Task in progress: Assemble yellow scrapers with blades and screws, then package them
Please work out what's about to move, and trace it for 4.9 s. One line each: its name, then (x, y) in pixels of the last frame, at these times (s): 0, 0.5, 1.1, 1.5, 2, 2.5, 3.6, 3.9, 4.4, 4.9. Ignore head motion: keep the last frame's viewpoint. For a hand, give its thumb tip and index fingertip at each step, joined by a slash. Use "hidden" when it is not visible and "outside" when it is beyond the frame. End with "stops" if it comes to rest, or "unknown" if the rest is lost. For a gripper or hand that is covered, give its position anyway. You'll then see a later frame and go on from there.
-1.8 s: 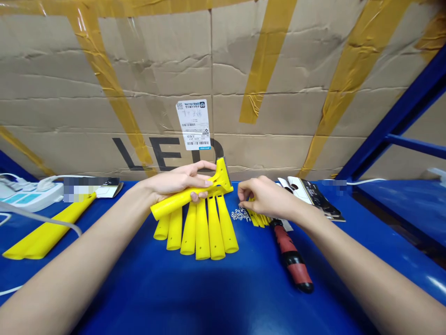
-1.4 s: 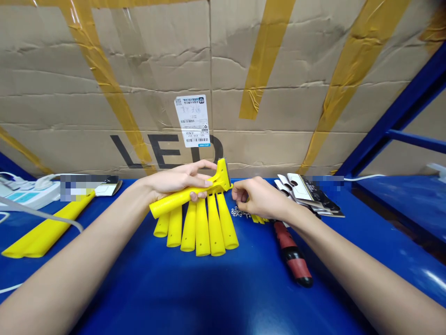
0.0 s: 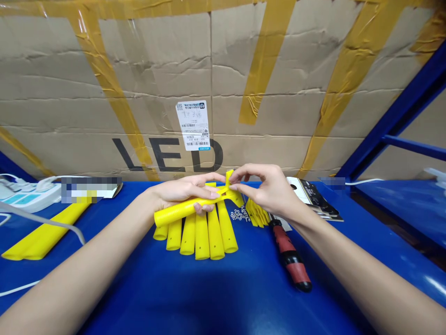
yellow scraper with blade: (199, 203) (198, 204) (193, 200) (193, 201) (197, 204) (195, 202) (215, 208) (212, 214) (187, 219) (189, 224)
red and black screwdriver: (285, 246) (285, 246) (285, 246) (285, 246) (285, 246) (285, 246) (288, 245) (299, 199) (287, 206) (284, 210)
small silver screw: (229, 181) hidden hidden hidden hidden (225, 180) (247, 179) (235, 178) (208, 178) hidden
small silver screw: hidden hidden hidden hidden (235, 194) (232, 194) (242, 191) (246, 190) (219, 190) hidden
left hand: (222, 197)/(228, 184) (221, 200)/(227, 187) (215, 193)/(221, 181) (217, 194)/(220, 181) (219, 197)/(226, 184) (215, 193)/(226, 181) (244, 195)/(242, 180) (237, 195)/(231, 178) (210, 195)/(207, 181) (215, 202)/(212, 187)
right hand: (234, 185)/(231, 185) (232, 188)/(235, 163) (242, 192)/(244, 187) (246, 209)/(242, 207) (238, 194)/(245, 190) (236, 194)/(240, 194) (276, 237)/(285, 233) (287, 201)/(289, 195) (287, 214)/(283, 200) (284, 219)/(278, 206)

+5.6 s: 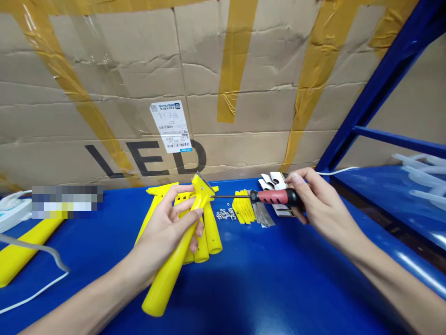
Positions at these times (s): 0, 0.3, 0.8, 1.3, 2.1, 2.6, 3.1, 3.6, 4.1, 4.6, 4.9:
red and black screwdriver: (265, 196) (264, 193) (254, 195) (259, 193) (253, 195) (249, 196) (247, 197) (246, 196) (252, 198) (250, 199) (248, 198)
left hand: (210, 206)/(196, 193) (213, 201)/(194, 190) (207, 205)/(190, 196) (207, 206)/(191, 197) (205, 205)/(188, 197) (203, 205)/(187, 198) (203, 204)/(185, 197) (203, 204)/(185, 196) (205, 206)/(186, 197) (204, 207)/(185, 198) (204, 205)/(183, 195)
right hand: (290, 174)/(287, 183) (285, 178)/(286, 186) (281, 186)/(278, 175) (282, 180)/(279, 182) (278, 186)/(273, 176) (275, 191)/(271, 174) (271, 194)/(270, 170) (272, 194)/(271, 167) (276, 187)/(273, 170) (273, 192)/(268, 170) (271, 198)/(268, 169)

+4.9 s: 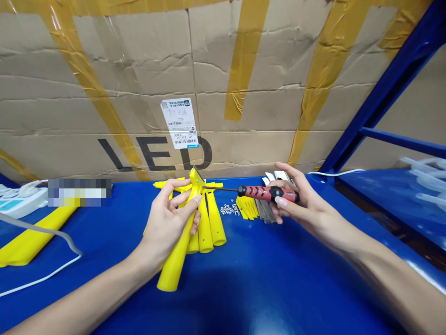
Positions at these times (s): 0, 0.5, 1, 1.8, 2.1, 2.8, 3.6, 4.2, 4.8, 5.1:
red and black screwdriver: (254, 192) (254, 193) (257, 193) (256, 195) (262, 195) (265, 196) (269, 192) (265, 193) stops
left hand: (211, 196)/(191, 187) (210, 197)/(193, 188) (212, 198)/(194, 189) (214, 200)/(196, 191) (217, 202)/(197, 190) (215, 197)/(199, 187) (216, 197)/(204, 190) (217, 199)/(202, 190) stops
right hand: (276, 193)/(274, 166) (277, 186)/(273, 170) (277, 190)/(276, 169) (278, 186)/(274, 173) (274, 190)/(265, 194) (271, 189)/(268, 197) (276, 199)/(275, 186) (293, 173)/(288, 179) stops

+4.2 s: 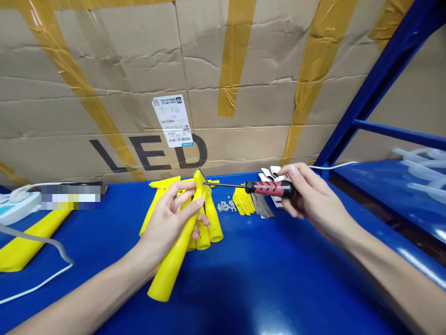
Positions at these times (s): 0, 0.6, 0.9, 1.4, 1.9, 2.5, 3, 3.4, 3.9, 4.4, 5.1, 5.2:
right hand: (286, 167)/(282, 174) (287, 167)/(284, 174) (286, 170)/(283, 174) (281, 174)/(278, 171) (278, 183)/(273, 164) (276, 182)/(271, 168) (280, 177)/(275, 174) (279, 180)/(274, 164) (283, 175)/(276, 172) (278, 178)/(275, 172) (286, 171)/(280, 173) (280, 179)/(274, 169)

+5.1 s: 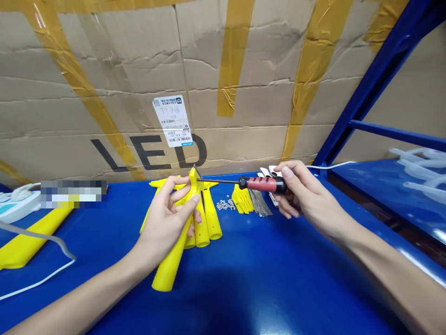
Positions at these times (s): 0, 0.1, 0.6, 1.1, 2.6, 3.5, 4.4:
yellow scraper with blade: (181, 228) (179, 224) (180, 228) (177, 227) (209, 206) (222, 196) (213, 166)
red and black screwdriver: (254, 183) (250, 181) (252, 185) (252, 189) (282, 208) stops
black and white packaging card: hidden hidden hidden hidden (276, 177) (297, 157) (248, 195)
left hand: (208, 192)/(191, 185) (207, 191)/(190, 185) (207, 193)/(191, 185) (204, 195)/(190, 186) (239, 188)/(235, 187) (236, 173)/(242, 170) (207, 156)/(202, 148)
right hand: (282, 169)/(277, 171) (276, 177)/(271, 167) (277, 173)/(272, 172) (267, 178)/(253, 184) (272, 184)/(286, 195) (288, 186)/(306, 169) (271, 178)/(254, 194)

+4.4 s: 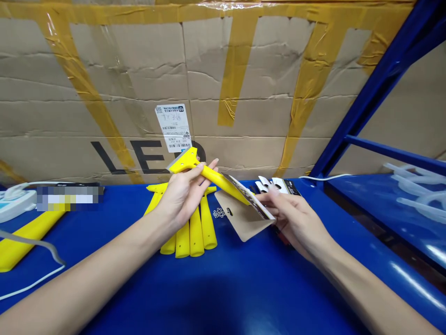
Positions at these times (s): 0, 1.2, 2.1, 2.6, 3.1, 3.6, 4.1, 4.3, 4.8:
yellow scraper with blade: (211, 175) (254, 210) (47, 207) (60, 225) (66, 229) (60, 232) (54, 235) stops
black and white packaging card: (245, 207) (240, 183) (115, 162) (110, 191) (107, 195) (101, 196) (95, 195) stops
yellow scraper handle: (153, 205) (153, 205) (153, 205) (153, 205) (153, 205) (153, 205) (153, 205) (148, 216) (145, 215)
left hand: (206, 165)/(202, 157) (229, 166)/(238, 170) (49, 206)/(65, 206) (49, 224)/(43, 227) (62, 220)/(55, 213) (73, 208)/(77, 199) (155, 196)/(153, 195) (165, 202)/(159, 193) (157, 200)/(156, 182)
right hand: (267, 192)/(251, 205) (240, 192)/(244, 176) (101, 158)/(100, 158) (95, 186)/(96, 186) (95, 199)/(86, 192) (103, 189)/(102, 188) (175, 179)/(174, 182) (187, 188)/(183, 189) (190, 188)/(188, 189)

